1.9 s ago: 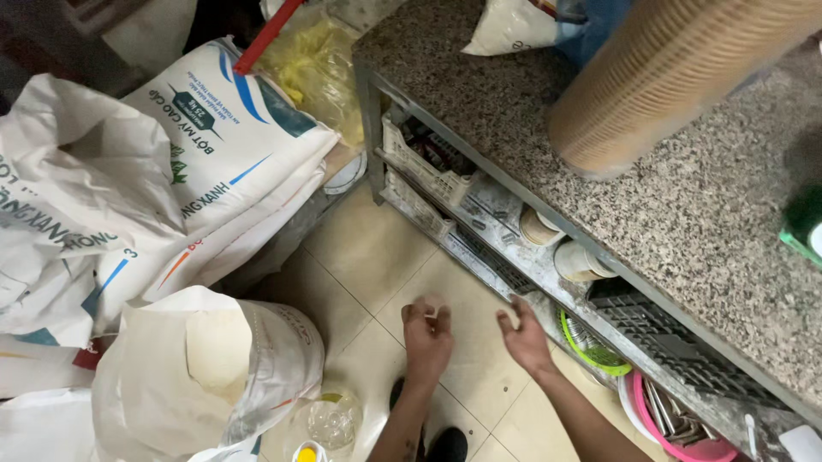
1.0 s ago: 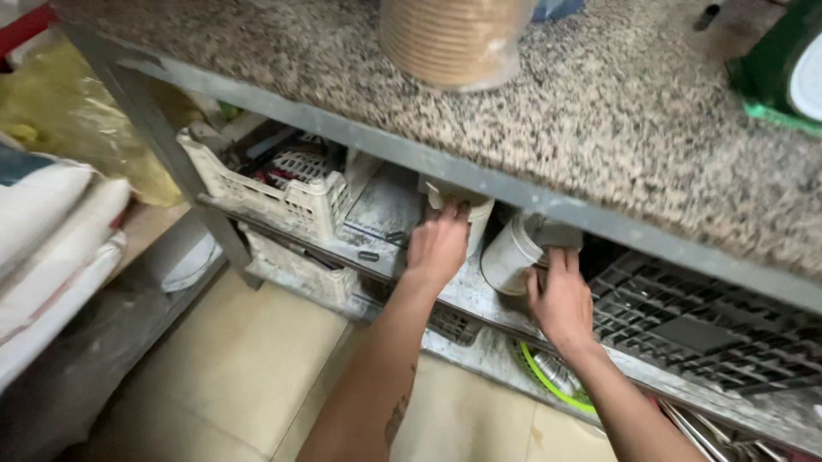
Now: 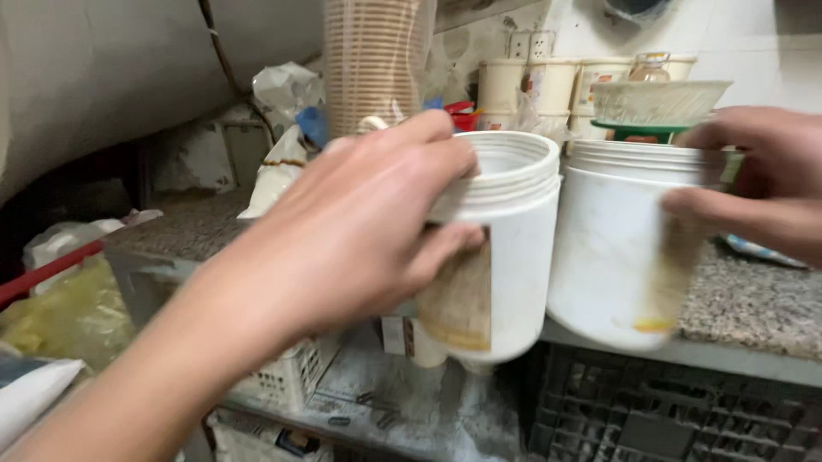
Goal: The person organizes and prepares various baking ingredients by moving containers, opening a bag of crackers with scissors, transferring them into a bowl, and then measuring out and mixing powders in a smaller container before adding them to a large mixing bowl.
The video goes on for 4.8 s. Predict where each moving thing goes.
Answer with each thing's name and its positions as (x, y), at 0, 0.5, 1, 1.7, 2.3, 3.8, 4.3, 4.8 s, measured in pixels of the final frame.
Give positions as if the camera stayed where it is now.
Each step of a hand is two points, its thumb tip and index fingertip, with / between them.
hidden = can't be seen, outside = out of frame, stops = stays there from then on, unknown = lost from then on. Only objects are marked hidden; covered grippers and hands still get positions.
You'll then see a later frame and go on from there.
open white jar with brown label and plastic scoop: (488, 246) (455, 196) (444, 183) stops
open white jar with yellow-brown label: (629, 244) (539, 193) (526, 180) stops
lidded white jar of powder: (428, 349) (428, 349) (428, 349) (423, 354) (414, 356) (428, 231) stops
stained lidded jar with white label: (479, 368) (479, 368) (479, 368) (473, 363) (470, 363) (508, 199) stops
left hand: (477, 246)/(442, 234) (459, 164)/(453, 151) (444, 236)/(447, 188) (434, 344)/(425, 318) (437, 383)/(412, 357) unknown
right hand: (666, 203)/(680, 177) (545, 171)/(549, 150) (532, 180)/(538, 170) (463, 340)/(480, 343) (448, 362)/(491, 341) (555, 202)/(589, 148) (520, 336)/(551, 282) (526, 354)/(551, 304)

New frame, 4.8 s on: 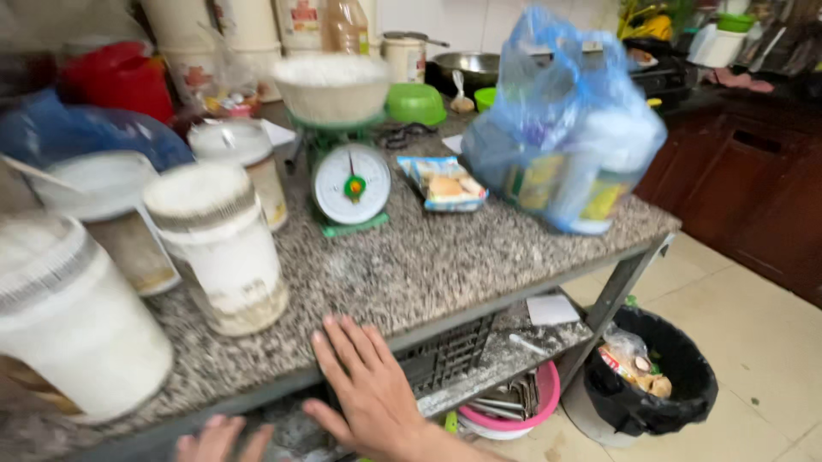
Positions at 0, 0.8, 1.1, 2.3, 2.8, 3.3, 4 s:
blue and black scissors: hidden hidden hidden (595, 73) (592, 85) (655, 105) (538, 265)
left hand: (278, 454)/(270, 428) (643, 340)/(613, 310) (709, 219)/(685, 207) unknown
right hand: (303, 402)/(313, 335) (739, 235)/(676, 253) outside/(805, 168) (607, 86)/(607, 71) (600, 100)/(598, 85) (662, 116)/(651, 119) (576, 236)/(527, 244)

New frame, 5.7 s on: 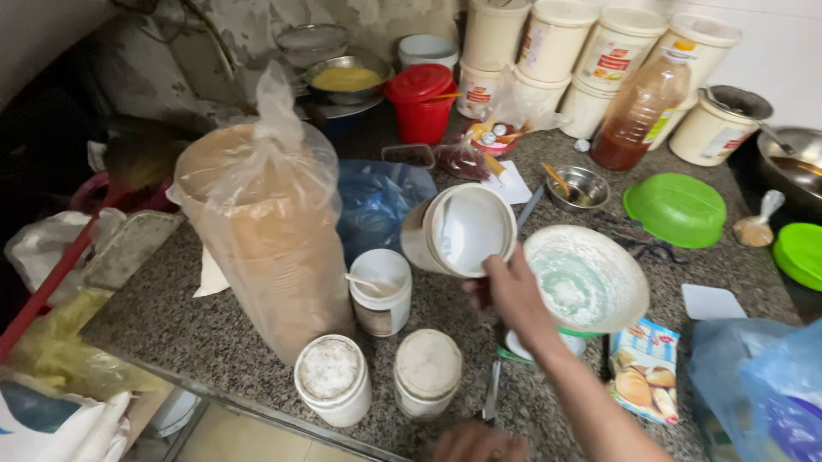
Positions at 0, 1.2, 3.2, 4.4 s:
open white jar with yellow-brown label: (460, 231) (611, 433) (593, 423) (593, 423)
blue and black scissors: (491, 404) (502, 426) (502, 426) (513, 436)
blue and white striped Baker packet: (643, 371) (643, 371) (743, 324) outside
metal spoon: (444, 231) hidden (417, 360) (417, 360)
left hand: (510, 442)/(526, 430) outside unknown
right hand: (492, 263)/(492, 238) (630, 429)/(631, 399) (809, 345)/(780, 349) outside

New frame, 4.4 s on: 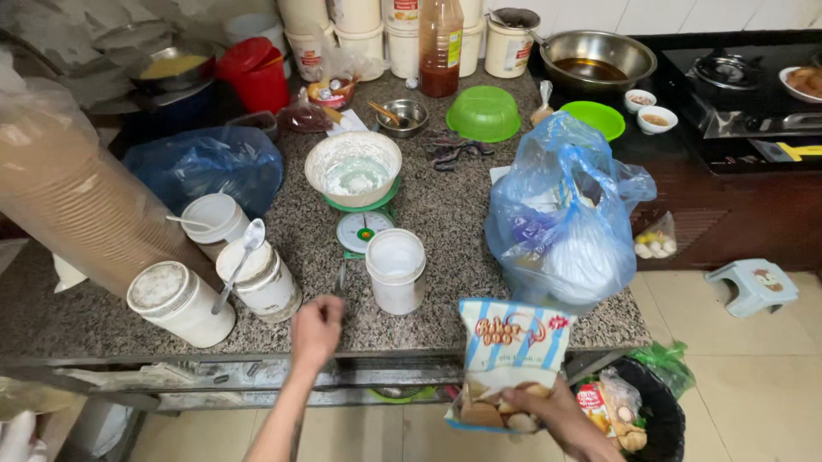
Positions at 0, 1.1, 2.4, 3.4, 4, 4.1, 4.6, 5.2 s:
blue and black scissors: (335, 296) (318, 352) (389, 359) (395, 361) (407, 359) (415, 358) (427, 359) (435, 360)
blue and white striped Baker packet: (509, 366) (490, 359) (498, 380) (500, 383) (497, 386) (495, 386) (492, 387) (489, 391)
left hand: (342, 303)/(347, 303) (336, 373)/(322, 344) (378, 387)/(402, 345) (385, 389)/(393, 379) (394, 386)/(391, 379) (398, 381)/(408, 377) (419, 377)/(415, 374) (437, 375)/(431, 369)
right hand: (506, 395)/(508, 373) (499, 382)/(489, 357) (509, 403)/(497, 382) (514, 405)/(500, 375) (513, 410)/(495, 372) (512, 412)/(493, 372) (508, 416)/(488, 379) (503, 418)/(482, 384)

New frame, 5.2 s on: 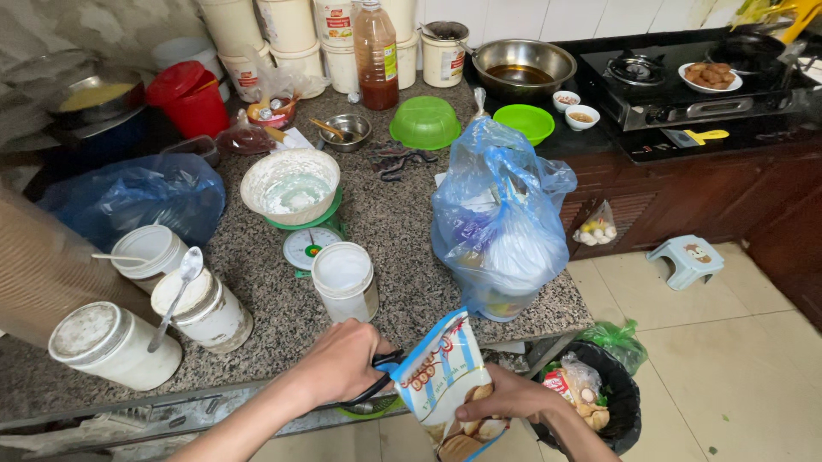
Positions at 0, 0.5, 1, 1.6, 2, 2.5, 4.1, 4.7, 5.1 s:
blue and black scissors: (389, 364) (393, 353) (363, 357) (293, 338) (284, 341) stops
blue and white striped Baker packet: (447, 388) (439, 387) (432, 382) (453, 396) (487, 437) outside (662, 432) (416, 397) (333, 356)
left hand: (392, 379)/(386, 374) (397, 369)/(409, 352) (341, 393)/(341, 382) (291, 352)/(276, 347) (454, 359)/(458, 339) (694, 406)/(686, 411) (619, 375)/(619, 353) (386, 399)/(363, 373) (293, 349)/(286, 323)
right hand: (461, 412)/(441, 382) (450, 416)/(436, 391) (448, 406)/(435, 384) (457, 422)/(456, 414) outside/(484, 434) outside (645, 453)/(641, 432) (453, 375)/(439, 371) (360, 330)/(344, 353)

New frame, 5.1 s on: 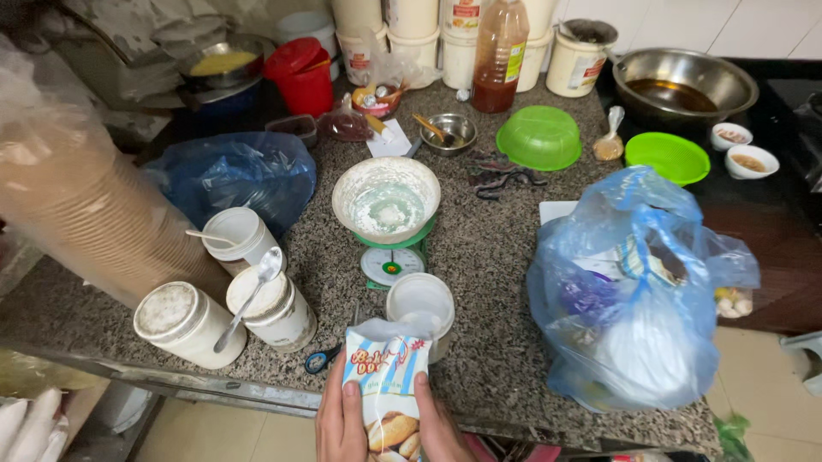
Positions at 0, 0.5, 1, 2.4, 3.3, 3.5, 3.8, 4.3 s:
blue and white striped Baker packet: (387, 395) (390, 357) (388, 342) (426, 282) (445, 305) (445, 306) (441, 306) (435, 309)
left hand: (349, 386)/(347, 349) (367, 323)/(381, 303) (403, 288)/(404, 291) (458, 321)/(460, 312) (415, 321)/(417, 316) (410, 308)/(414, 305) (407, 291)/(411, 291) (389, 302)/(394, 301)
right hand: (419, 371)/(396, 385) (415, 336)/(372, 351) (416, 326)/(364, 336) (446, 335)/(434, 349) (475, 278)/(462, 276) (480, 266)/(467, 272) (463, 284)/(455, 274) (467, 268)/(459, 273)

